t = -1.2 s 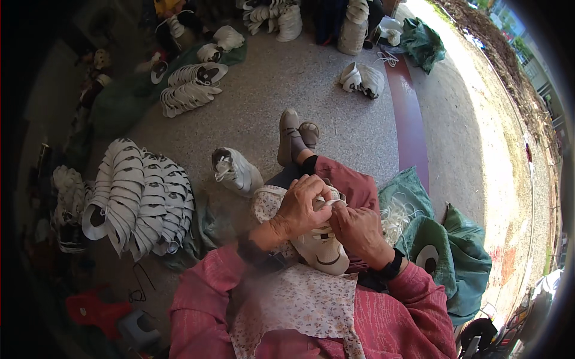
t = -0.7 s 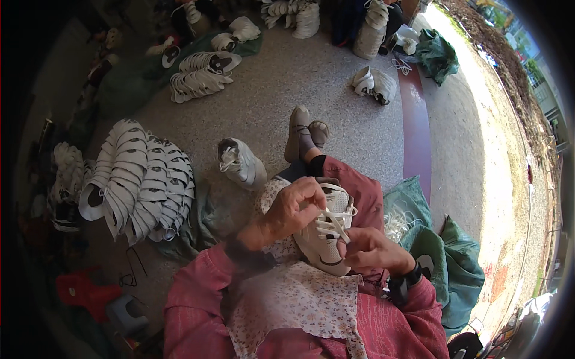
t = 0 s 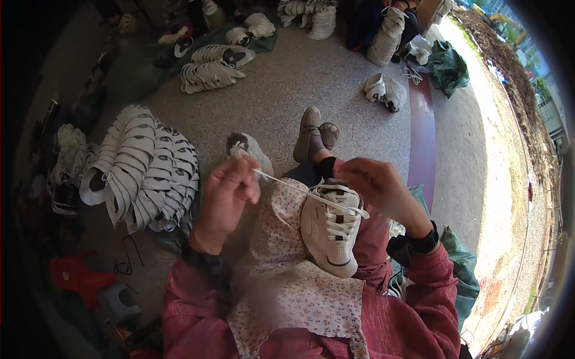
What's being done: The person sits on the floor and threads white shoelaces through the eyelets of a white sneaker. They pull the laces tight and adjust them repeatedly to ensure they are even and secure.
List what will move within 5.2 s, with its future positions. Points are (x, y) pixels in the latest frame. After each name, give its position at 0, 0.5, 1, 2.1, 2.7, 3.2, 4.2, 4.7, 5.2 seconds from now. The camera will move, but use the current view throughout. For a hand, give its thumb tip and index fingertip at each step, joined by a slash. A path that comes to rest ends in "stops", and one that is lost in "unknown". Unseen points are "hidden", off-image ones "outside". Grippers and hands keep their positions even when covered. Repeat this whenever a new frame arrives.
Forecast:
white shoelace: (310, 195) (296, 215) (319, 218) (327, 221) (342, 220) (341, 209) (345, 211) (340, 216) (345, 212)
left hand: (240, 162)/(255, 167) (180, 205)/(193, 219) (287, 193)/(294, 203) (315, 209)/(313, 219) (334, 220)/(330, 211) (330, 208)/(319, 219) (327, 219)/(325, 218) (322, 220)/(321, 213) (329, 215)/(323, 211)
right hand: (346, 176)/(341, 172) (358, 215)/(361, 212) (355, 204)/(353, 199) (330, 211)/(326, 204) (329, 205)/(327, 199) (398, 153)/(399, 153) (367, 201)/(364, 195) (335, 198)/(332, 195) (366, 186)/(365, 182)

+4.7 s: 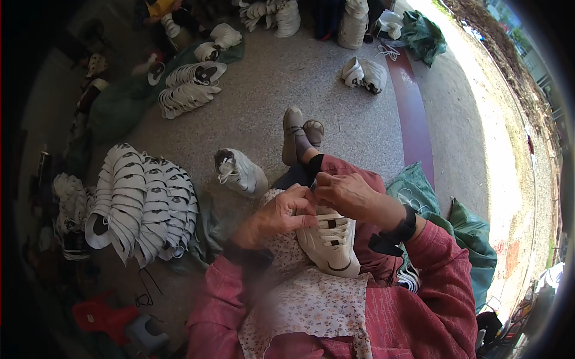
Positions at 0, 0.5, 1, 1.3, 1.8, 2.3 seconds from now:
white sneaker: (328, 233) (330, 231) (337, 233) (333, 232) (329, 238) (335, 248)
white shoelace: (332, 219) (337, 213) (343, 216) (339, 216) (333, 226) (337, 249)
left hand: (314, 226)/(312, 219) (321, 220)/(315, 217) (333, 239)/(327, 233) (326, 205)/(320, 204) (329, 215)/(320, 202) (334, 238)/(331, 222)
right hand: (324, 201)/(321, 198) (354, 182)/(353, 178) (354, 197)/(349, 198) (355, 190)/(347, 193) (346, 196)/(341, 197) (363, 213)/(354, 202)

